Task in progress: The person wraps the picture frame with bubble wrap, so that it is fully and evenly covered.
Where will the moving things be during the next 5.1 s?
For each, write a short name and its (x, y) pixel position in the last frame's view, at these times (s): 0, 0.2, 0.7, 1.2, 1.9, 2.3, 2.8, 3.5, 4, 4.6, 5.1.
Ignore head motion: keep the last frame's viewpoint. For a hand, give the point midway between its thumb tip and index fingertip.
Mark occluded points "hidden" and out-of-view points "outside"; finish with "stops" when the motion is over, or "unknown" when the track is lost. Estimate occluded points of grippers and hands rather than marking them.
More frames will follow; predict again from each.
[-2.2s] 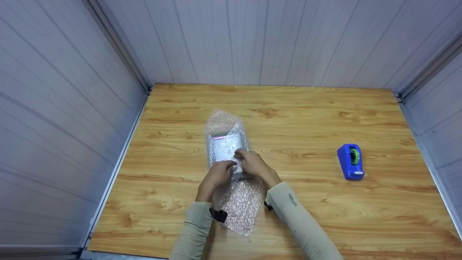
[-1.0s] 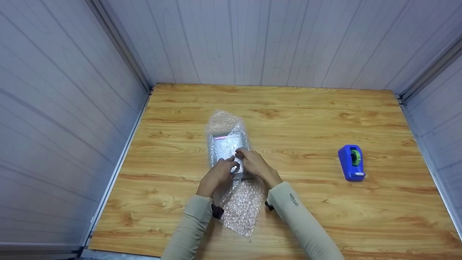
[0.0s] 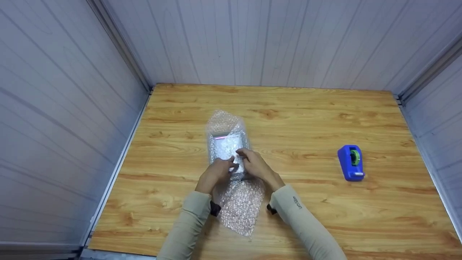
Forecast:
left hand: (232, 169) (232, 169) (232, 168) (233, 168) (233, 168) (233, 168) (233, 169) (232, 169) (230, 168) (232, 161) (229, 159)
right hand: (237, 153) (239, 155) (244, 163) (244, 183) (240, 214) (241, 220) (244, 219) (242, 216) (244, 213) (246, 207) (244, 196)

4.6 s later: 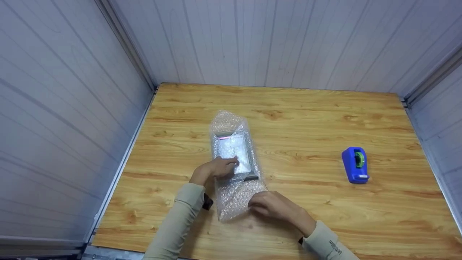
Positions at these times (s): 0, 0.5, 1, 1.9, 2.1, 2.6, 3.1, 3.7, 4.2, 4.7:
clear bubble wrap sheet: (237, 168) (236, 166) (234, 159) (234, 155) stops
left hand: (235, 161) (233, 159) (233, 157) (226, 144) unknown
right hand: (248, 207) (247, 196) (245, 178) (240, 152) (240, 150) (239, 150) (240, 152) (240, 153) (240, 153) (238, 149)

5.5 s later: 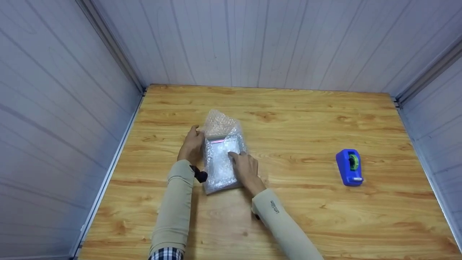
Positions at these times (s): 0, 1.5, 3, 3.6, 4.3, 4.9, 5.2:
left hand: (199, 127) (219, 122) (219, 131) (221, 143) (220, 152) (219, 153) (223, 154)

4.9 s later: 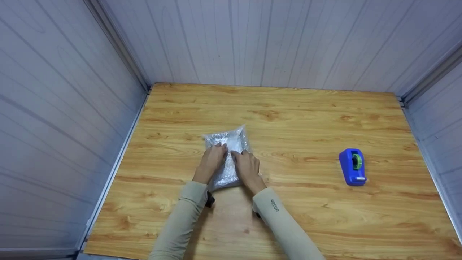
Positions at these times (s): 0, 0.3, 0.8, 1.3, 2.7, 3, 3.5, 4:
right hand: (231, 152) (231, 153) (231, 154) (234, 155) (264, 149) (275, 149) (294, 149) (318, 152)

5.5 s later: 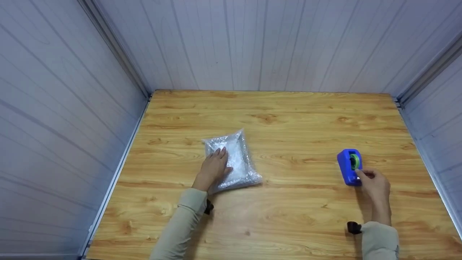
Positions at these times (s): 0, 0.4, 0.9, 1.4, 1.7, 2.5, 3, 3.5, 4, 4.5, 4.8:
strip of clear tape: hidden hidden hidden hidden hidden (359, 173) (359, 177) (361, 180) stops

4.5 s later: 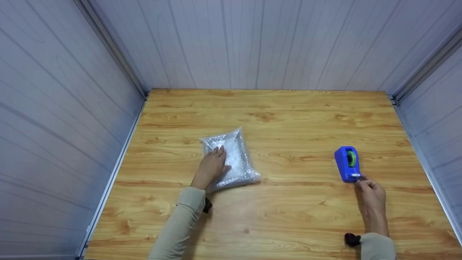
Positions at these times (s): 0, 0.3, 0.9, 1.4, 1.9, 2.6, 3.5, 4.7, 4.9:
strip of clear tape: (359, 180) (359, 180) (359, 179) (359, 180) (359, 179) (359, 179) (360, 180) (350, 164) (339, 159)
right hand: (356, 180) (356, 181) (355, 180) (355, 180) (356, 180) (356, 181) (357, 183) (346, 167) (336, 163)

